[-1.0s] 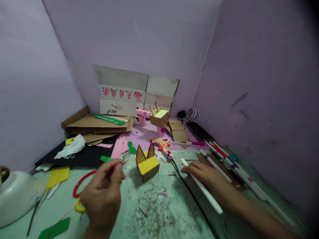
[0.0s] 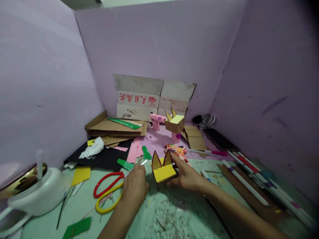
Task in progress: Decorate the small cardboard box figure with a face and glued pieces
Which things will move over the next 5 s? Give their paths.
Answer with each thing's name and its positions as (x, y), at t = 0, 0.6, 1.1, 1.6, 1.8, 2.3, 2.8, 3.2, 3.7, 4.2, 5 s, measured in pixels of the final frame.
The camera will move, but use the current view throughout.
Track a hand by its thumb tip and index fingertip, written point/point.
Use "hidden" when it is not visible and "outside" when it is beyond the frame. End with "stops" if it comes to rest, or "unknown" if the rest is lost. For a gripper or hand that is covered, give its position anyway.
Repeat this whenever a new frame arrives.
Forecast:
small cardboard box figure with ears: (164, 172) (162, 162) stops
tiny white paper piece: hidden hidden (174, 195) hidden hidden hidden (173, 202) (173, 202) (173, 202) (173, 201) (176, 197)
left hand: (140, 178)/(145, 176) (165, 182)/(162, 190) (174, 192)/(173, 201) (163, 191)/(168, 196) (166, 202)/(173, 209) (165, 206)/(171, 212) (168, 198)/(170, 204) (165, 196)/(170, 199) (164, 206)/(172, 211) (165, 199)/(171, 205) (177, 199)/(175, 202)
right hand: (166, 185)/(161, 152) (175, 164)/(172, 155) (172, 196)/(175, 199) (180, 181)/(181, 186) (181, 181)/(182, 186) (181, 183)/(180, 188) (174, 203)/(171, 205) (176, 201)/(174, 203) (178, 200)/(175, 202) (176, 203)/(174, 206) (179, 200)/(179, 201)

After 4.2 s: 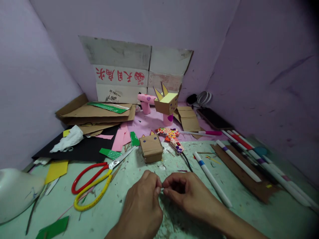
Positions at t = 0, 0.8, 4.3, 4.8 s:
left hand: (154, 188)/(160, 193) (166, 188)/(164, 191) unknown
right hand: (165, 191)/(163, 194) (168, 188)/(169, 189) (172, 171)/(181, 180) (172, 171)/(179, 176)

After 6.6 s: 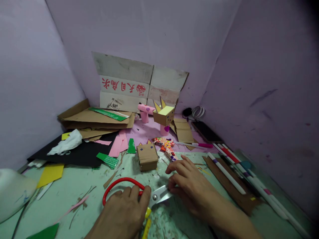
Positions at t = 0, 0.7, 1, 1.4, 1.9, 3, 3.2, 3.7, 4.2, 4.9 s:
red and yellow scissors: (151, 200) (147, 185) (145, 180) (134, 172) (136, 196) (132, 178) (134, 180) (137, 180) (136, 177) (152, 207)
tiny white paper piece: hidden hidden hidden (167, 185) (159, 198) (154, 204) (155, 205) (158, 205) (158, 197) hidden
left hand: (127, 210)/(146, 190) (124, 197)/(144, 174) (123, 195)/(144, 172) (131, 185)/(136, 164) (148, 199)/(141, 184) (153, 195)/(141, 176) (156, 197)/(143, 180) (157, 199)/(146, 180) (155, 194)/(143, 175) (156, 207)/(160, 193)
right hand: (177, 186)/(171, 191) (179, 158)/(173, 164) (176, 164)/(168, 168) (174, 171)/(164, 167) (171, 175)/(155, 175) (152, 210)/(153, 210) (151, 211)/(156, 211) (153, 207)/(159, 211) (163, 188)/(162, 193) (169, 183)/(164, 183)

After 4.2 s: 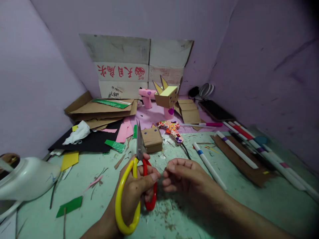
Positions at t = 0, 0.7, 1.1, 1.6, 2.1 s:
red and yellow scissors: (140, 158) (157, 182) (162, 182) (136, 159) (143, 165)
left hand: (159, 171)/(147, 156) (161, 182)/(164, 170) (160, 186)/(169, 175) (158, 171)/(145, 156) (161, 174)/(151, 163)
right hand: (166, 165)/(166, 170) (172, 161)/(167, 161) (175, 162)/(169, 166) (157, 183)/(159, 179) (157, 182)/(163, 184)

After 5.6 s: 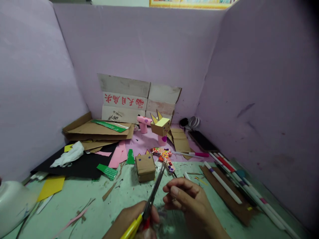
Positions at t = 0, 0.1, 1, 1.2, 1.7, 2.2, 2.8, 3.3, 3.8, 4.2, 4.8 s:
red and yellow scissors: hidden (143, 213) (126, 189) (127, 189) (135, 197) (138, 200) (138, 199) (140, 201) (140, 200) (138, 197) (117, 179)
right hand: (170, 188)/(168, 188) (171, 181)/(169, 184) outside outside (160, 217)/(166, 217) (155, 224)/(158, 230) (154, 221)/(154, 229) (156, 228)/(154, 236) (157, 236)/outside (156, 214)/(161, 219) (176, 219)/(169, 222)

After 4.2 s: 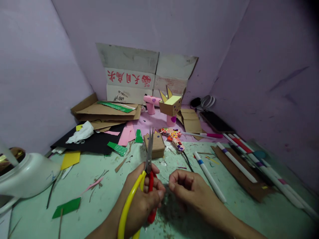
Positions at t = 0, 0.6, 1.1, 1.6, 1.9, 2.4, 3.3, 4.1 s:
red and yellow scissors: (148, 171) (126, 154) (125, 153) (127, 154) (131, 158) (150, 174) (143, 169) (149, 172)
small pale pink paper scrap: (174, 185) (174, 185) (169, 186) (167, 185) (166, 185) (162, 185) (163, 187) (166, 188)
left hand: (168, 190)/(157, 174) (143, 164)/(136, 155) (143, 163)/(137, 154) (143, 164)/(138, 155) (147, 169)/(141, 158) (168, 192)/(161, 176) (165, 183)/(154, 170) (170, 182)/(159, 176)
right hand: (166, 186)/(171, 190) (184, 190)/(178, 192) (178, 191)/(173, 193) (170, 195)/(167, 200) (169, 190)/(170, 196) (164, 183)/(168, 192) (159, 191)/(164, 191) (165, 192)/(169, 194)

